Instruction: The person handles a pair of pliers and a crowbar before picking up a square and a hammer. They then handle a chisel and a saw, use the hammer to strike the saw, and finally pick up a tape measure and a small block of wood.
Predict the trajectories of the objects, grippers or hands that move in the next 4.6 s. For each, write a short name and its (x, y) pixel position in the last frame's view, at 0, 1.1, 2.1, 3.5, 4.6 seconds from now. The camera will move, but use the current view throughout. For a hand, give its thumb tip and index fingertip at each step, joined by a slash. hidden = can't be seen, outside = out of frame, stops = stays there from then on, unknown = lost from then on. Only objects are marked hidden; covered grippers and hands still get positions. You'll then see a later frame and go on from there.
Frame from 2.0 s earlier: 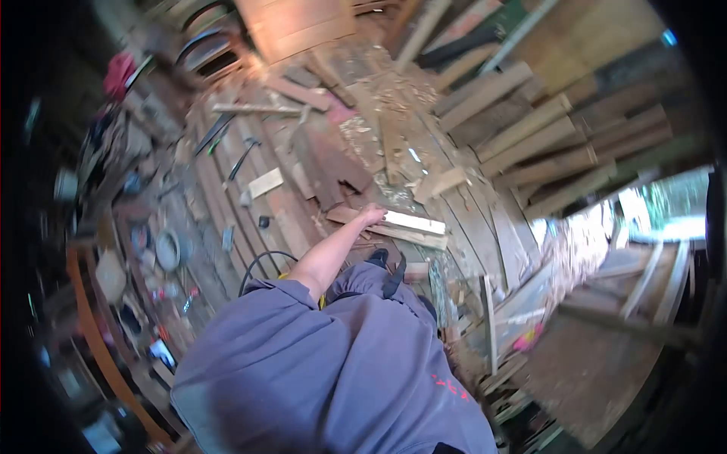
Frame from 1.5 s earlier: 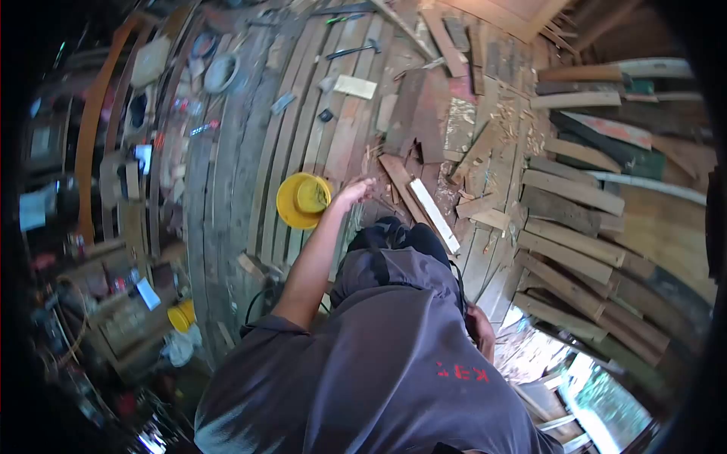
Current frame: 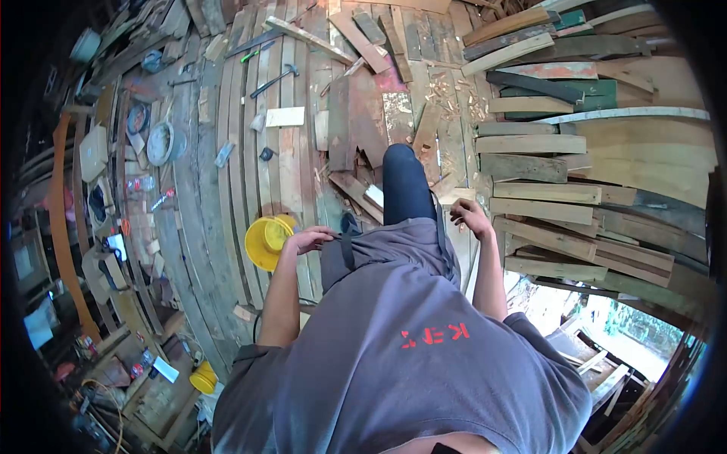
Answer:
hand saw with reddish-brown handle: (259, 41) (259, 41) (259, 41) (259, 41) (283, 28)
left hand: (331, 238)/(336, 235) (395, 39)/(390, 46) (327, 37)/(332, 38) (344, 23)/(347, 24) (305, 10)/(304, 13)
right hand: (453, 209)/(453, 212) (449, 57)/(453, 63) outside (298, 21)/(294, 23) (308, 2)/(303, 1)

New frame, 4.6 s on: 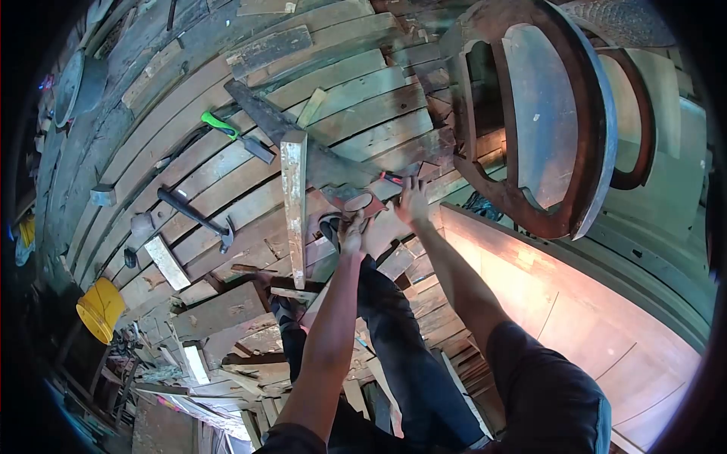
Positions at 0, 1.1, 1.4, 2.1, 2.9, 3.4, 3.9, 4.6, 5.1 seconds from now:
hand saw with reddish-brown handle: (315, 159) (287, 229) (230, 336) outside outside outside outside outside outside
metal file with red and black handle: (375, 171) (364, 177) (354, 181) hidden hidden hidden hidden hidden hidden
left hand: (363, 212)/(356, 209) (325, 293)/(311, 295) (274, 398)/(255, 405) unknown
right hand: (397, 197)/(403, 179) (393, 203)/(403, 191) (398, 193)/(403, 187) outside unknown

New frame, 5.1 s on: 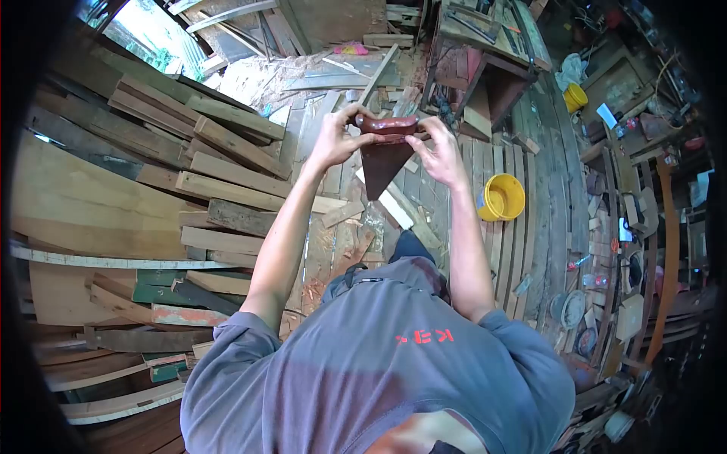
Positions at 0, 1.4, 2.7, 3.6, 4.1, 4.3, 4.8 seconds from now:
hand saw with reddish-brown handle: (384, 153) (300, 22) outside outside outside outside outside
left hand: (378, 141)/(369, 124) (302, 19)/(301, 13) outside outside outside outside outside
right hand: (410, 140)/(416, 128) (356, 36)/(359, 35) outside outside outside outside outside

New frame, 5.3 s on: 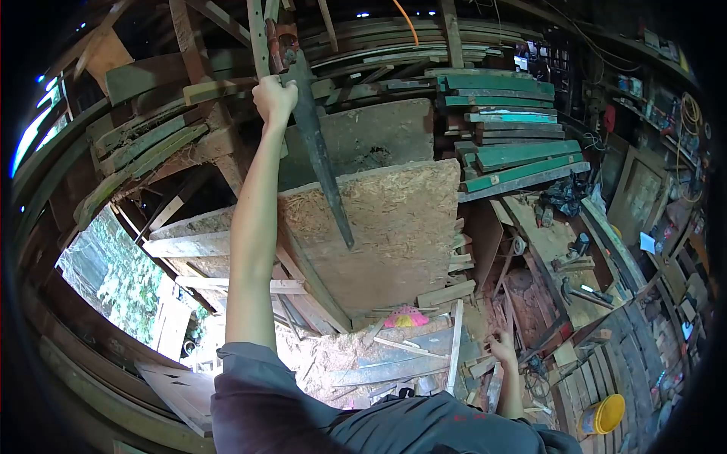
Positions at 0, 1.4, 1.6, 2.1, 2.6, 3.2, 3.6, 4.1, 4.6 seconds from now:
hand saw with reddish-brown handle: (307, 119) (299, 119) (308, 112) (315, 103) (307, 112) (299, 120) (302, 111) stops
left hand: (291, 82)/(281, 84) (288, 93)/(275, 95) (291, 73)/(266, 76) (293, 47)/(264, 45) (290, 47)/(268, 41) (287, 44)/(270, 35) (284, 51)/(265, 43) (294, 58)/(269, 52) (291, 51)/(267, 49)
right hand: (490, 338)/(488, 338) (491, 348)/(488, 350) (493, 349)/(491, 349) (488, 351)/(486, 353) stops

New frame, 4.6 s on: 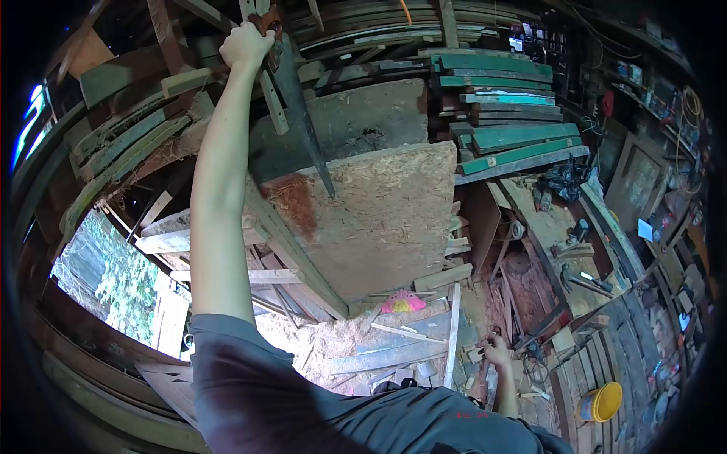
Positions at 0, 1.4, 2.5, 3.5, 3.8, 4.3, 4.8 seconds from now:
left hand: (272, 32)/(247, 32) (421, 324)/(422, 332) (516, 381)/(513, 386) (564, 442)/(559, 444) (551, 416)/(547, 419) (470, 177)/(467, 182) (307, 79)/(295, 90)
right hand: (483, 343)/(480, 343) (456, 347)/(452, 350) (534, 442)/(532, 439) outside outside (552, 440)/(547, 439) (552, 430)/(547, 430)

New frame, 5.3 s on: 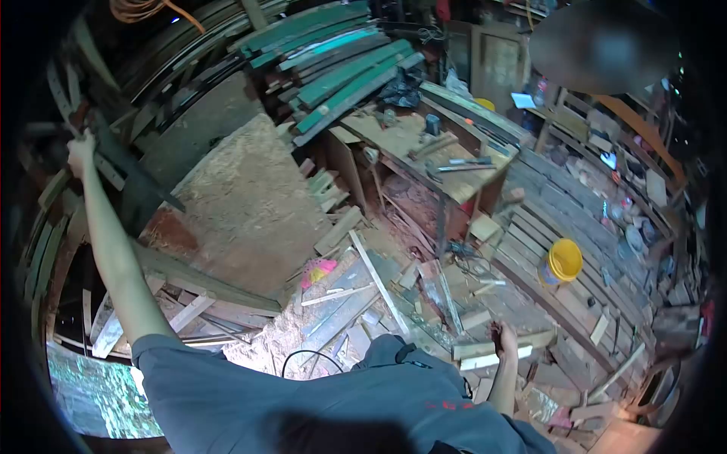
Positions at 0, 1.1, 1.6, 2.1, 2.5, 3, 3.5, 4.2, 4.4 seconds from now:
hand saw with reddish-brown handle: (119, 157) (120, 157) (130, 143) (304, 174) (409, 303) (426, 324) (496, 307) (573, 238) (579, 210)
left hand: (90, 127)/(79, 142) (83, 109)/(72, 113) (94, 91)/(84, 98) (266, 146)/(266, 135) (408, 286)/(421, 277) (430, 311)/(443, 301) (382, 224)/(381, 217) (426, 152)/(410, 150) (425, 151)/(411, 144)
right hand: (502, 323)/(495, 325) (457, 309)/(451, 310) (451, 314)/(446, 312) (438, 280)/(438, 278) (402, 298)/(425, 281) (437, 319)/(451, 321) (525, 331)/(529, 338) (605, 294)/(603, 301) (616, 272)/(614, 270)

